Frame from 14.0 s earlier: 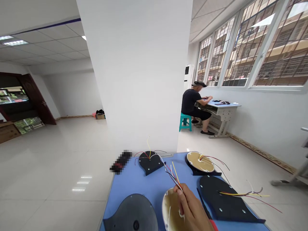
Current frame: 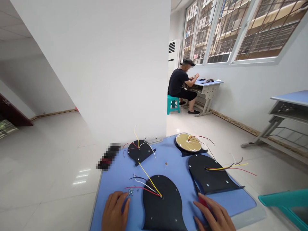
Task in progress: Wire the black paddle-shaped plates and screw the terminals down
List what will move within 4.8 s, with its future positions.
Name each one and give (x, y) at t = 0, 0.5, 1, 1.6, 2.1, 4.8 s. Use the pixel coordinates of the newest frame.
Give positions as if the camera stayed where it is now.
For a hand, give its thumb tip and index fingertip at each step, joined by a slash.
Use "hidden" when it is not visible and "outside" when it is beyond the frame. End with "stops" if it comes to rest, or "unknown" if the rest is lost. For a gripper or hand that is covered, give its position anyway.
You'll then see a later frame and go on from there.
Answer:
red-handled screwdriver: (201, 198) (202, 196) (204, 194) (158, 200) (154, 213) (150, 204)
left hand: (128, 199)/(128, 194) (130, 195)/(133, 196) (134, 201)/(136, 204) (136, 210)/(139, 211) (142, 209)/(145, 212) unknown

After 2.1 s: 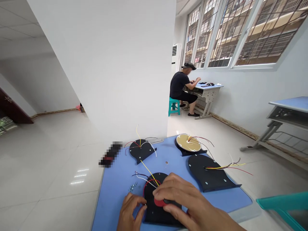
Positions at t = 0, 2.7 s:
red-handled screwdriver: (158, 201) (152, 196)
right hand: (165, 205)/(154, 201) (152, 202)/(147, 200)

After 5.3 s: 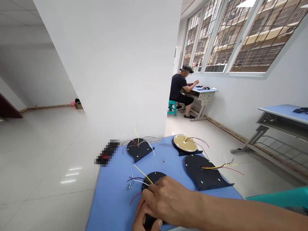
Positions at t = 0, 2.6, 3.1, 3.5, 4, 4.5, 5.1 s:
small silver screw: hidden hidden hidden hidden (166, 206) (173, 208) (171, 207)
right hand: (149, 209)/(152, 205) (186, 219)/(175, 197) (183, 212)/(177, 209) (182, 213)/(178, 214) (180, 213)/(180, 217) (180, 213)/(180, 214) (182, 212)/(180, 214)

